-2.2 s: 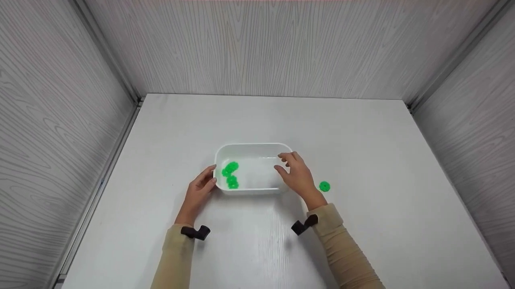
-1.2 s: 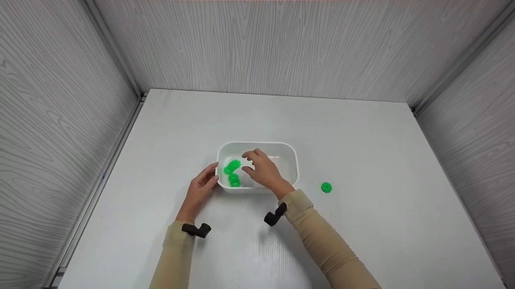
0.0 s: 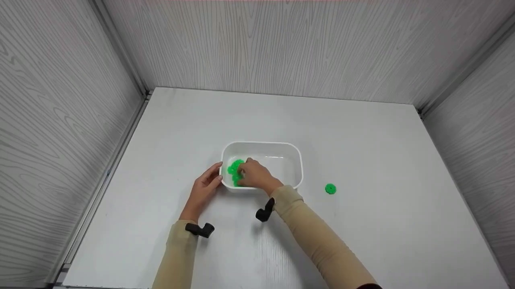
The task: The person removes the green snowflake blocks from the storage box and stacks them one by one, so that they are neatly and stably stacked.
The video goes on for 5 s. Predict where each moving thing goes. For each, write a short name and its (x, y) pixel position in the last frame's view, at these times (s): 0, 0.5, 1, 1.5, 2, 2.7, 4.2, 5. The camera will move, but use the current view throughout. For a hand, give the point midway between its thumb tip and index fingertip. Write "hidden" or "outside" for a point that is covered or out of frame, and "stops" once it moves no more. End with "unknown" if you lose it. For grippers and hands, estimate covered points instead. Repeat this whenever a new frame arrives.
green snowflake block: (237, 177) (237, 176) (241, 170) (249, 167) (257, 166) (274, 166) (331, 181) (331, 187)
right hand: (234, 176) (235, 173) (238, 166) (246, 165) (254, 162) (271, 164) (327, 179) (330, 185)

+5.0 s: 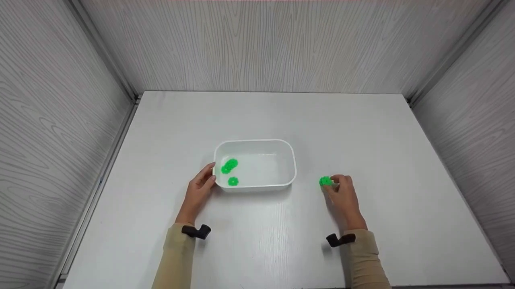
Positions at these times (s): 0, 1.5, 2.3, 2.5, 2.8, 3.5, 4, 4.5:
right hand: (324, 178) (315, 175) (292, 166) (282, 165) (265, 164) (240, 161) (233, 162) (229, 159)

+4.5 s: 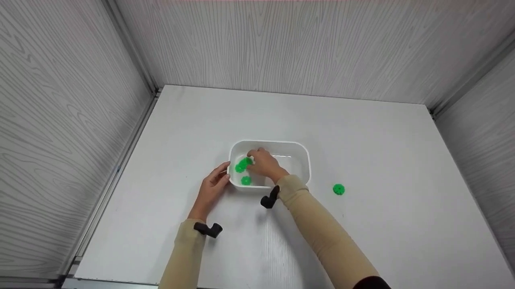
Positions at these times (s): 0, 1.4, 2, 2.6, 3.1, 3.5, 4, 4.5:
green snowflake block: (247, 161) (252, 160) (259, 161) (270, 161) (282, 161) (295, 164) (311, 169) (330, 178)
right hand: (243, 158) (248, 157) (255, 158) (265, 159) (277, 159) (290, 161) (306, 165) (326, 175)

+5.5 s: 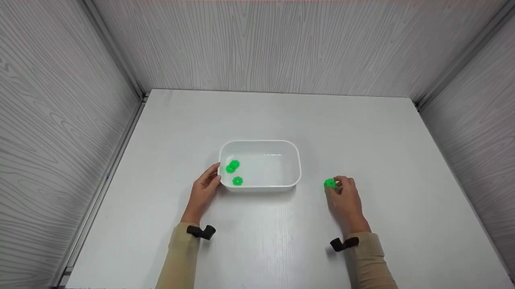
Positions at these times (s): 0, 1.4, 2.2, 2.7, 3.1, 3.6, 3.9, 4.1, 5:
right hand: (327, 179) (317, 171) (289, 167) (275, 163) (263, 157) (249, 155) (242, 154) (237, 154) (230, 161)

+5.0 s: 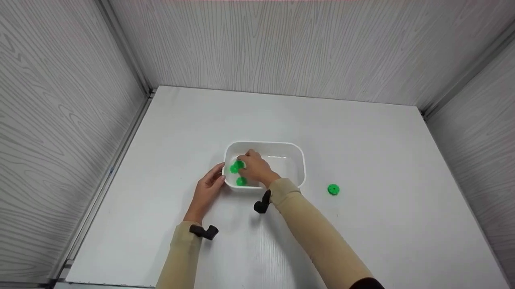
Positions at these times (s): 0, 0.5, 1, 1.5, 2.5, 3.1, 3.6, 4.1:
green snowflake block: (239, 165) (239, 164) (240, 162) (243, 159) (258, 159) (271, 159) (288, 161) (309, 164)
right hand: (234, 162) (235, 163) (237, 160) (239, 156) (253, 156) (266, 155) (283, 158) (304, 159)

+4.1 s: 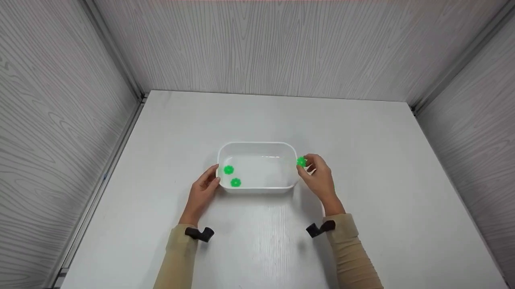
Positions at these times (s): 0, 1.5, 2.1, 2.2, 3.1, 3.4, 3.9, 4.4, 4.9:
green snowflake block: (302, 162) (329, 184) stops
right hand: (297, 158) (326, 180) (325, 180) (326, 179) (317, 168) (306, 163) (276, 158) (250, 159) (240, 164)

